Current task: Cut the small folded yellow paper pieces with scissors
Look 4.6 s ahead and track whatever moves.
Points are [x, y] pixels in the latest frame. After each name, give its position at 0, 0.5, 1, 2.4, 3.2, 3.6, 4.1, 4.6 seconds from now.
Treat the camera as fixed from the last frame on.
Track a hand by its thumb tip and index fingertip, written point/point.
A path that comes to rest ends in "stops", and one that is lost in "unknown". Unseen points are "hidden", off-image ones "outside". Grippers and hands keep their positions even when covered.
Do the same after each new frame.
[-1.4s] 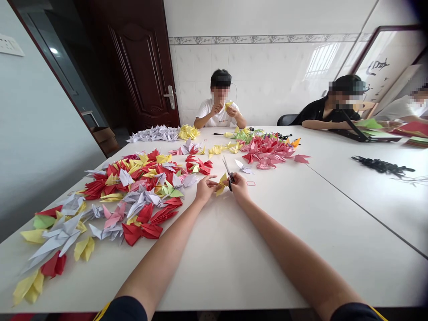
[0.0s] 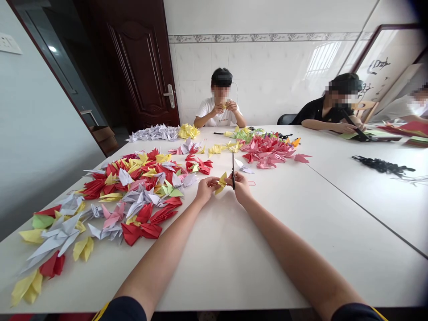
black-handled scissors: [233, 172] [236, 170] [237, 171] [224, 184] [223, 185] [231, 172] [229, 174] [228, 174]
folded yellow paper piece: [222, 183] [223, 183] [224, 183] hidden [205, 177] [209, 177] [221, 181] [218, 181]
right hand: [225, 180]/[231, 180] [226, 179]/[233, 179] [227, 178]/[233, 178] [220, 191]/[229, 193] [220, 193]/[233, 192] [222, 184]/[227, 183] stops

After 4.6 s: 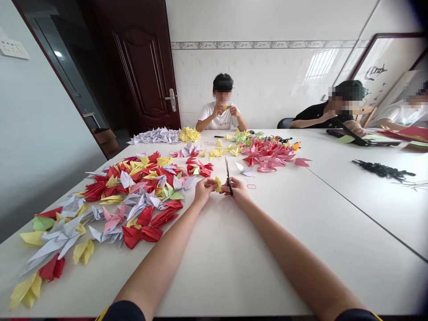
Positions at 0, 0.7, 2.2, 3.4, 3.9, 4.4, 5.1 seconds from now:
left hand: [220, 183]/[215, 182] [221, 185]/[217, 181] [217, 187]/[219, 185] [216, 187]/[220, 189] [220, 183]/[216, 178] stops

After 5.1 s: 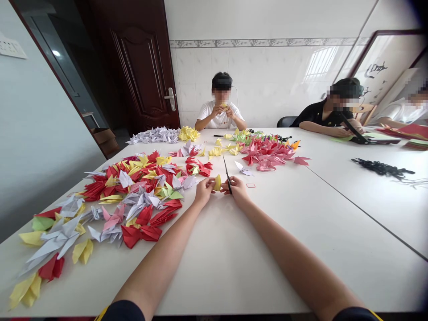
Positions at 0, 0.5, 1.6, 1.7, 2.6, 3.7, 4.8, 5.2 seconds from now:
left hand: [217, 181]/[217, 179] [219, 187]/[217, 175] [219, 190]/[220, 183] [219, 190]/[220, 183] [214, 190]/[218, 190] [225, 190]/[218, 189] [218, 183]/[218, 179] [222, 185]/[220, 181]

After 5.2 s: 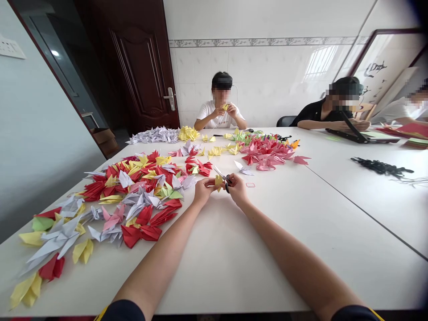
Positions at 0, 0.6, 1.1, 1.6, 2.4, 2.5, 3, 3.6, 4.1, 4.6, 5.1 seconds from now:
folded yellow paper piece: [219, 183] [218, 183] [217, 184] [217, 186] [211, 178] [207, 176] [202, 174] [199, 175] stops
left hand: [222, 185]/[220, 180] [219, 182]/[220, 182] [221, 183]/[218, 180] [219, 185]/[220, 186] [210, 176]/[209, 178] [207, 174]/[206, 176] [201, 173]/[201, 173] [200, 174]/[200, 175] stops
right hand: [220, 184]/[230, 183] [220, 185]/[228, 182] [221, 186]/[227, 182] [222, 187]/[225, 182] [218, 184]/[225, 186] [217, 186]/[226, 188] [220, 192]/[231, 192] stops

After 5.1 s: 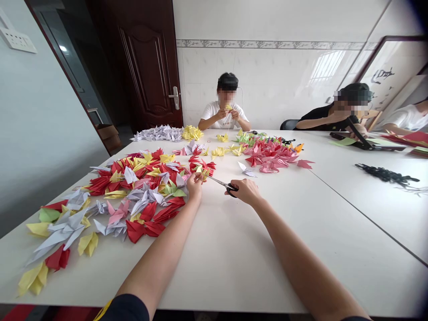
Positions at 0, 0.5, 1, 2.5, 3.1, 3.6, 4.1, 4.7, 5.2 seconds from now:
black-handled scissors: [224, 185] [223, 186] [225, 184] [240, 172] [229, 179] [226, 183] [228, 180] [227, 183] [231, 177]
folded yellow paper piece: [202, 174] [202, 174] [203, 174] [225, 180] [208, 173] [203, 173] [202, 174] [201, 175] [213, 162]
left hand: [203, 174]/[202, 174] [203, 173]/[202, 175] [204, 173]/[204, 175] [223, 184]/[222, 177] [208, 176]/[206, 174] [205, 178]/[200, 173] [201, 172]/[200, 173] [205, 175]/[201, 173] [198, 171]/[201, 173]
right hand: [225, 191]/[235, 192] [223, 193]/[237, 193] [220, 189]/[234, 191] [227, 181]/[234, 181] [228, 185]/[234, 185] [227, 191]/[230, 189] [231, 186]/[233, 185] [228, 190]/[232, 185] [232, 183]/[235, 181]

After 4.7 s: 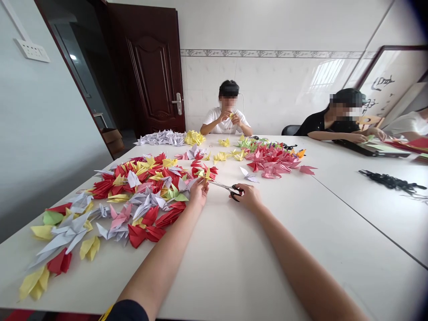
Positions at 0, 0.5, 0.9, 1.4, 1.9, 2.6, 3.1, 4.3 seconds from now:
black-handled scissors: [229, 188] [233, 182] [241, 176] [232, 182] [235, 181] [231, 181] stops
folded yellow paper piece: [203, 179] [215, 166] [221, 157] stops
folded yellow paper piece: hidden hidden hidden hidden hidden hidden [168, 191] [174, 176]
left hand: [207, 179]/[203, 177] [200, 175]/[203, 177] [205, 177]/[206, 178] [208, 179]/[207, 179] [220, 179]/[219, 178] [167, 196]/[172, 188] [168, 189]/[172, 185] [176, 164]/[183, 161]
right hand: [231, 195]/[234, 190] [235, 188]/[237, 186] [238, 182]/[245, 187] [233, 190]/[240, 194] [234, 187]/[239, 191] [232, 187]/[235, 189] stops

